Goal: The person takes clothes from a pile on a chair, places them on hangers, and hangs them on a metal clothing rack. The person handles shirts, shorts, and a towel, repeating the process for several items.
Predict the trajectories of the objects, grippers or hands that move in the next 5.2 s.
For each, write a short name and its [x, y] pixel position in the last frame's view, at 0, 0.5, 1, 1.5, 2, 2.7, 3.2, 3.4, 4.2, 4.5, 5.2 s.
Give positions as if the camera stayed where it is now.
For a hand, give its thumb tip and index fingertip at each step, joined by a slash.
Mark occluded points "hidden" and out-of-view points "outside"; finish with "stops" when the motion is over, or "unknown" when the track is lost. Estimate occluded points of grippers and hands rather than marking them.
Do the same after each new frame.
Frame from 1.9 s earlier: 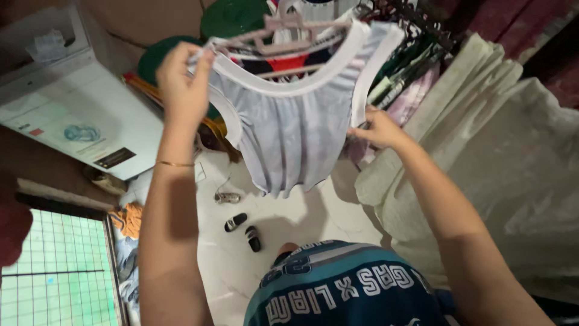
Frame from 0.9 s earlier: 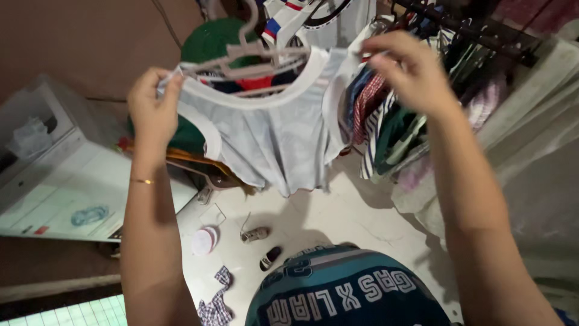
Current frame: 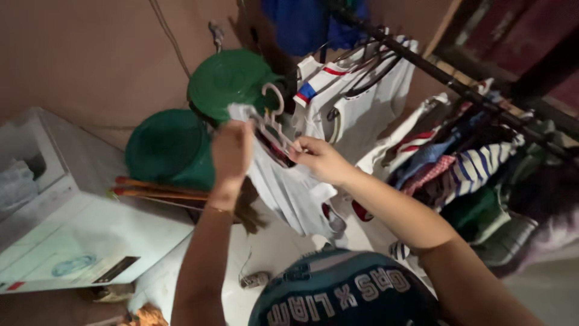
pale gray jersey with red and navy inside: [288, 190] [266, 141] [245, 83] [215, 83] [239, 91] [341, 119] [330, 120] [335, 125] [359, 77] [359, 77] hidden
pink plastic hanger: [273, 129] [253, 88] [237, 42] [220, 45] [231, 65] [368, 77] [389, 67] [393, 69] [385, 44] hidden hidden
left hand: [250, 124]/[249, 133] [255, 99]/[257, 92] [234, 59]/[237, 51] [204, 60]/[209, 66] [215, 79]/[237, 75] [362, 89]/[366, 90] [386, 74]/[392, 73] [388, 76]/[394, 76] [364, 78]/[371, 58] [402, 104]/[418, 88] outside
right hand: [290, 157]/[295, 158] [270, 123]/[267, 110] [363, 57]/[374, 47] [360, 72]/[362, 72] [381, 101]/[397, 102] [381, 96]/[387, 95] [376, 77]/[380, 75] [377, 82]/[382, 82] [411, 111]/[411, 107] [446, 162]/[454, 151] outside

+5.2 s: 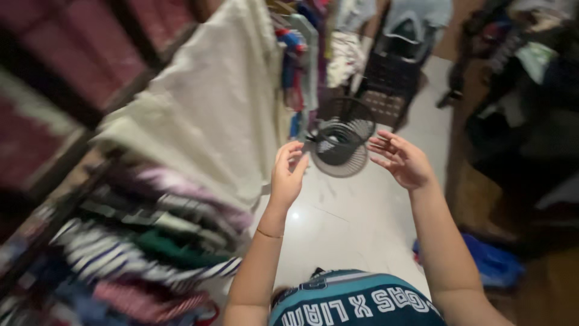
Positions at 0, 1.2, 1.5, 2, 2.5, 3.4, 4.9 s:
gray number 23 jersey: [414, 23] [414, 23] [414, 23] [414, 23] [414, 23] outside outside
left hand: [306, 158]/[301, 145] [431, 14]/outside [423, 7]/outside outside/[401, 0] outside/[393, 2] outside [369, 30]/[361, 32]
right hand: [395, 140]/[380, 134] [480, 23]/[474, 25] [484, 11]/[473, 14] outside outside outside outside

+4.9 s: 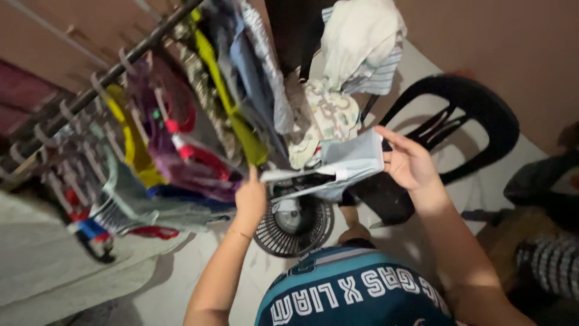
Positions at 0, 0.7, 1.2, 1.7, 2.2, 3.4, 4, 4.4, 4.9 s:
gray number 23 jersey: [339, 168] [316, 160] [309, 164] [286, 164] [248, 186] [245, 303] [226, 314] [228, 300] [250, 321]
pink plastic hanger: hidden [328, 109] [335, 97] [342, 87] [341, 92] [186, 261] [124, 301] outside outside
left hand: [264, 183]/[259, 177] [282, 192]/[279, 175] [277, 215]/[269, 199] [260, 226]/[240, 209] [223, 222]/[184, 207] [183, 312]/[147, 310] outside outside outside
right hand: [400, 139]/[377, 130] [333, 122]/[334, 119] [340, 111]/[344, 112] [344, 95]/[344, 92] [341, 87]/[345, 88] [208, 230]/[192, 232] [211, 285]/[194, 282] [261, 223]/[249, 219] [217, 242]/[204, 236]

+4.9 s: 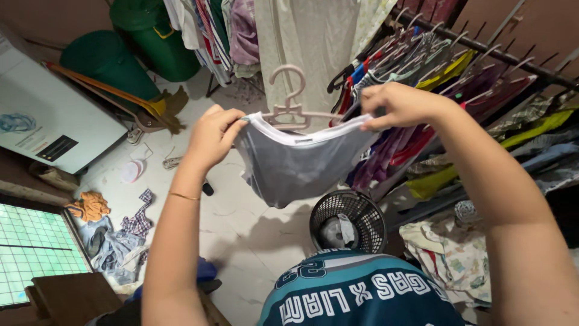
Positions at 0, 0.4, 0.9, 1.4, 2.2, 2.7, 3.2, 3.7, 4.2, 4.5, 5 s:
gray number 23 jersey: [299, 163] [296, 162] [301, 146] [297, 137] [298, 137] [310, 117] [311, 106] [305, 113] [301, 138] [291, 161] [210, 20]
pink plastic hanger: [289, 116] [280, 87] [286, 76] [272, 74] [290, 59] [308, 32] [336, 13] [302, 24] [293, 64] [285, 89] outside
left hand: [244, 122]/[243, 119] [222, 98]/[222, 95] [235, 103]/[230, 97] [222, 103]/[221, 102] [207, 102]/[207, 97] [209, 109]/[199, 102] [220, 153]/[214, 155] [212, 85]/[190, 63] [226, 90]/[222, 85] [230, 107]/[228, 105] [84, 6]/outside
right hand: [364, 132]/[365, 122] [349, 92]/[351, 84] [363, 69]/[359, 67] [365, 64]/[359, 60] [373, 60]/[370, 58] [378, 44]/[382, 44] [407, 25]/[408, 23] [371, 35]/[372, 32] [356, 76]/[356, 63] [344, 98]/[341, 91] outside

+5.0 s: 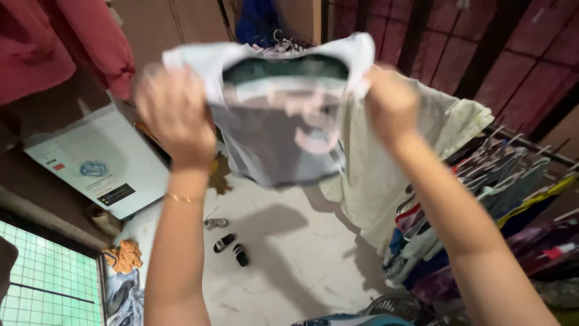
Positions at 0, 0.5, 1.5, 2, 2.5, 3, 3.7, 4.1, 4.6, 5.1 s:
gray number 23 jersey: [276, 122] [284, 233] [238, 144] [227, 106] [217, 76] [237, 69] [260, 60] [263, 54] [265, 49] [265, 49]
pink plastic hanger: [299, 104] [272, 178] [212, 78] [204, 45] [204, 15] [231, 9] [267, 1] [270, 2] outside hidden
left hand: [197, 107]/[197, 93] [228, 191]/[229, 190] [221, 86]/[216, 89] [205, 61]/[208, 58] [197, 27]/[204, 29] [226, 20]/[233, 21] [268, 10]/[269, 13] [271, 15]/[272, 18] [255, 16]/outside [247, 27]/[242, 10]
right hand: [375, 90]/[370, 83] [317, 182]/[319, 179] [235, 108]/[233, 106] [231, 60]/[232, 58] [251, 29]/[248, 22] [255, 35]/[256, 35] [252, 29]/[251, 23] [262, 13]/[262, 5] [282, 10]/[286, 2] [299, 26]/[306, 10]

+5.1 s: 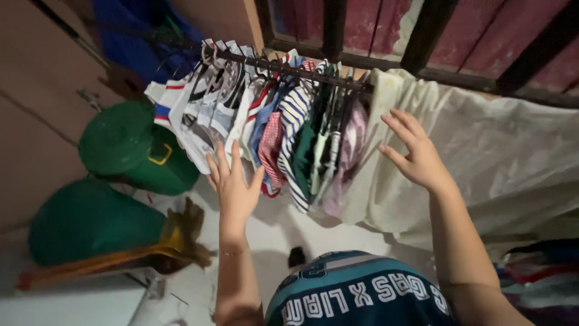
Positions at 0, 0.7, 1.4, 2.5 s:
left hand: [263, 169]/[236, 142] outside/[309, 304] outside outside
right hand: [382, 149]/[384, 117] [464, 239]/[469, 202] outside outside

